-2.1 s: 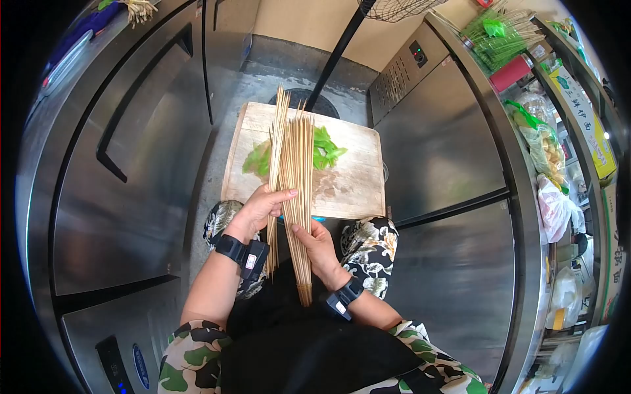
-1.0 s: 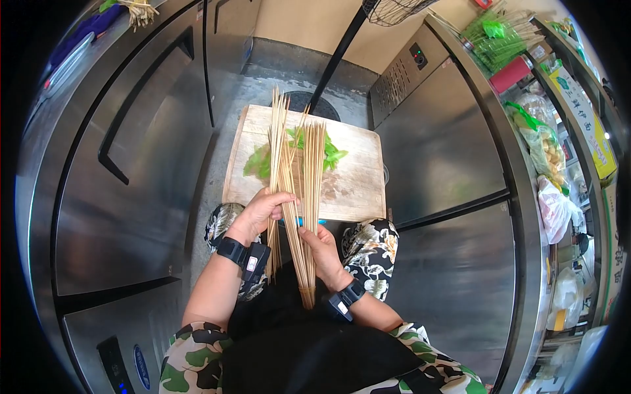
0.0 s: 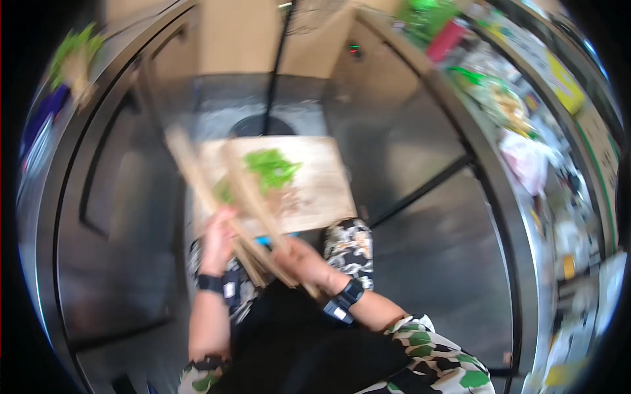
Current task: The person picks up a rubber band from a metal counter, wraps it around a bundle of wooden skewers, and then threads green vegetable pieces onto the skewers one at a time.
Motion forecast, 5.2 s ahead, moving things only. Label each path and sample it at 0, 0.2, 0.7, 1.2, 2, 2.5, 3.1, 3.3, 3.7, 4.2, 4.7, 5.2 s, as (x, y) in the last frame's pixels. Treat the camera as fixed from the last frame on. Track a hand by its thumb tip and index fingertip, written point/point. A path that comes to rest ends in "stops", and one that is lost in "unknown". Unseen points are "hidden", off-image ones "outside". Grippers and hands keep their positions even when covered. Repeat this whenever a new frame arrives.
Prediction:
bundle of wooden skewers: (217, 212) (212, 220) (252, 232) (239, 223) (395, 106) (351, 158) (376, 240) (387, 255) (355, 243) (368, 246) (368, 237) (313, 236)
bundle of wooden skewers with yellow tie: (266, 222) (301, 233) (551, 237) (551, 281) stops
left hand: (225, 209)/(228, 206) (206, 203)/(216, 203) (255, 233)/(258, 238) (240, 208)/(243, 213) (351, 185)/(342, 175) (315, 201)/(310, 177) (334, 290)/(333, 290) (335, 303)/(341, 310) (336, 298)/(340, 304) (335, 296)/(332, 295) (335, 294)/(332, 284) (306, 278)/(304, 280)
right hand: (274, 254)/(270, 250) (327, 272)/(322, 267) (584, 230)/(578, 219) (578, 304)/(584, 256) (370, 106)/(364, 123) (322, 160)/(318, 170) (436, 196)/(431, 160) (443, 218)/(444, 169) (433, 214)/(456, 192) (419, 206)/(421, 211) (413, 205)/(412, 208) (499, 194)/(495, 196)

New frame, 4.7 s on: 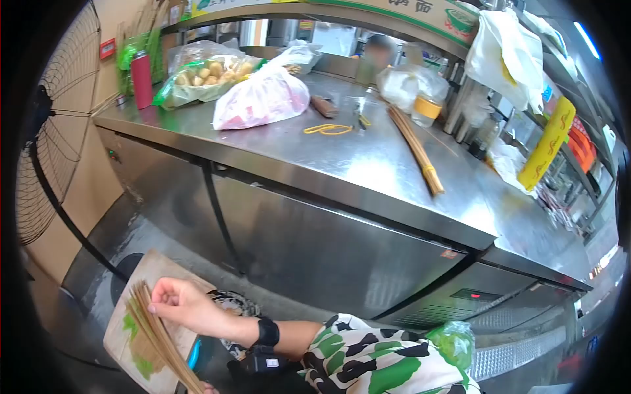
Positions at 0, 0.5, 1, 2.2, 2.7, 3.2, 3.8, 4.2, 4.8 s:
bundle of wooden skewers: (168, 347) (169, 360) (132, 381) (181, 386) (144, 368) (124, 356) (130, 370) (132, 373) outside
yellow rubber band: (329, 129) (329, 129) (329, 129) (329, 129) (322, 127) (315, 124) (332, 85) (302, 78) hidden
single wooden skewer: hidden (169, 324) (133, 375) hidden hidden hidden hidden hidden hidden
left hand: (209, 388)/(205, 381) (196, 388)/(198, 389) (130, 369)/(139, 372) outside unknown
right hand: (154, 304)/(160, 303) (173, 225)/(176, 227) outside (126, 311)/(126, 308) unknown

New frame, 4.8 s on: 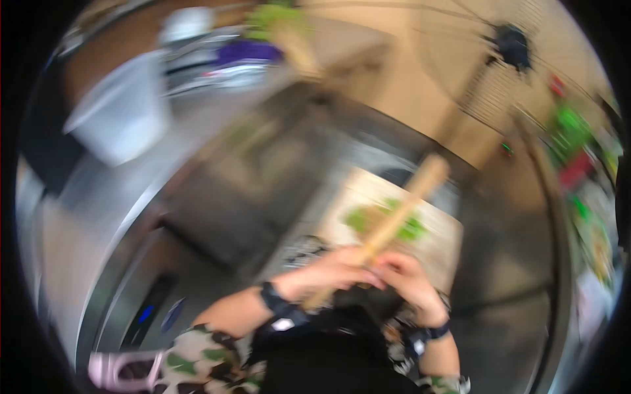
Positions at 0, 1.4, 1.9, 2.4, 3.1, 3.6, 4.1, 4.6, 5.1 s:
bundle of wooden skewers: (380, 236) (334, 218) (296, 287) (294, 322) (288, 309) (260, 309) (270, 304) (278, 299) (249, 319)
yellow rubber band: hidden (352, 285) (344, 281) (336, 277) (339, 281) (342, 284) (301, 283) (311, 296) (322, 311)
left hand: (375, 276)/(383, 267) (354, 237)/(350, 234) (346, 316)/(348, 307) (314, 319)/(305, 310) (312, 299)/(314, 288) (312, 306)/(304, 295) (300, 287)/(295, 274) (320, 302)/(320, 280) (302, 307)/(300, 300)
right hand: (379, 269)/(375, 270) (347, 288)/(340, 280) (366, 323)/(358, 309) (332, 271)/(326, 250) (328, 297)/(328, 309) (366, 267)/(349, 262) (322, 289)/(316, 283) (378, 245)/(356, 234) (337, 306)/(322, 279)

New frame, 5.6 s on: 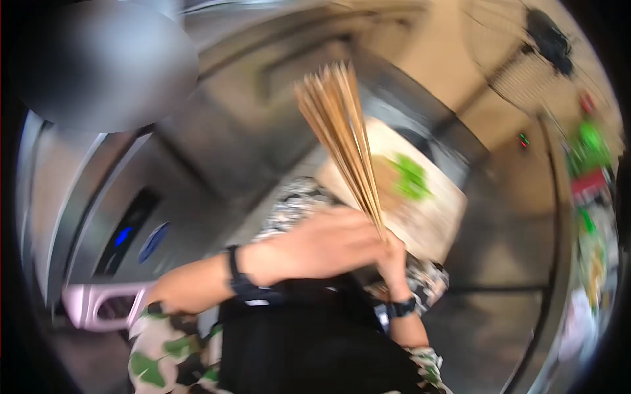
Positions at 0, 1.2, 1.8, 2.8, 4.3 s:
bundle of wooden skewers: (355, 167) (484, 259) (456, 259) (454, 219) (432, 216)
yellow rubber band: hidden (424, 273) (393, 306) (441, 266) (433, 274)
green vegetable slice: hidden hidden hidden (435, 191) (422, 150)
left hand: (362, 250)/(374, 245) (425, 283)/(438, 259) (411, 299)/(407, 306) (429, 194)/(433, 188) (422, 155)/(422, 153)
right hand: (371, 237)/(372, 234) (483, 252)/(480, 252) (491, 223)/(482, 226) (460, 196)/(455, 199) (426, 196)/(425, 195)

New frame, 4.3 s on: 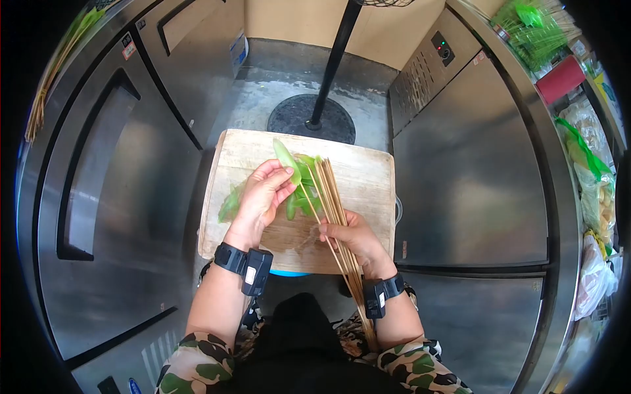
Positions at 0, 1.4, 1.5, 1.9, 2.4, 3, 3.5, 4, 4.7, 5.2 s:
bundle of wooden skewers: (344, 251) (348, 256) (348, 256) (348, 257) (351, 256) (353, 255) (357, 253) (362, 256) (357, 260) (352, 265)
green vegetable slice: (287, 161) (300, 181) (300, 182) (306, 187) (309, 180) (314, 186) (328, 203) (333, 215) (330, 218) (320, 221)
left hand: (289, 168)/(290, 164) (295, 176)/(298, 171) (293, 175)/(297, 171) (300, 177)/(301, 173) (310, 186)/(302, 180) (314, 189)/(308, 187) (326, 205)/(320, 203) (320, 201)/(313, 202) (292, 208)/(286, 200) (287, 188)/(288, 189)
right hand: (322, 227)/(322, 224) (324, 232)/(326, 227) (324, 232)/(325, 228) (324, 232)/(325, 227) (327, 232)/(327, 227) (330, 230)/(330, 226) (337, 223)/(336, 215) (350, 230)/(343, 229) (340, 229)/(337, 225) (330, 235)/(331, 233)

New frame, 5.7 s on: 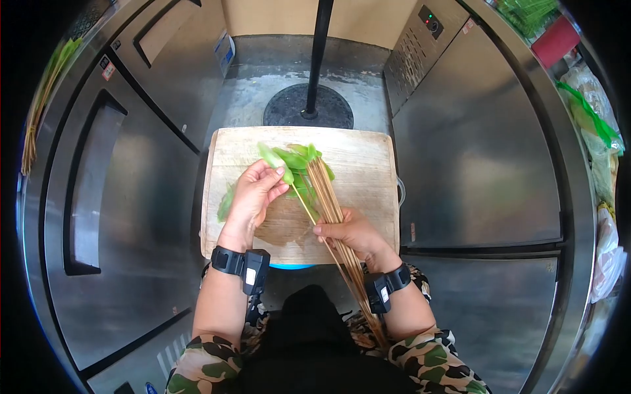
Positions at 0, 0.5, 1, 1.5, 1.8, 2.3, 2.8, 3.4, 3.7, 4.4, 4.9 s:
bundle of wooden skewers: (345, 251) (345, 252) (346, 252) (346, 250) (347, 251) (353, 249) (356, 255) (364, 250) (356, 252) (345, 251) hidden
green vegetable slice: (276, 164) (285, 176) (298, 190) (297, 179) (302, 186) (320, 203) (327, 209) (334, 202) (328, 204) (312, 205) hidden
green vegetable slice: hidden hidden hidden hidden hidden hidden hidden (301, 186) (288, 163) (283, 170) (280, 167)
left hand: (281, 167)/(283, 164) (284, 171)/(286, 165) (296, 186)/(300, 182) (286, 172)/(286, 165) (294, 174)/(291, 169) (315, 194)/(309, 193) (320, 202)/(316, 199) (299, 197)/(298, 188) (284, 175)/(284, 168) (283, 170)/(280, 169) (280, 168)/(276, 161)
right hand: (315, 228)/(319, 226) (315, 230)/(320, 228) (317, 228)/(320, 226) (318, 228)/(322, 225) (319, 227)/(322, 226) (326, 222)/(328, 218) (338, 227)/(336, 223) (346, 220)/(347, 217) (333, 223)/(335, 221) (318, 225)/(321, 222) unknown

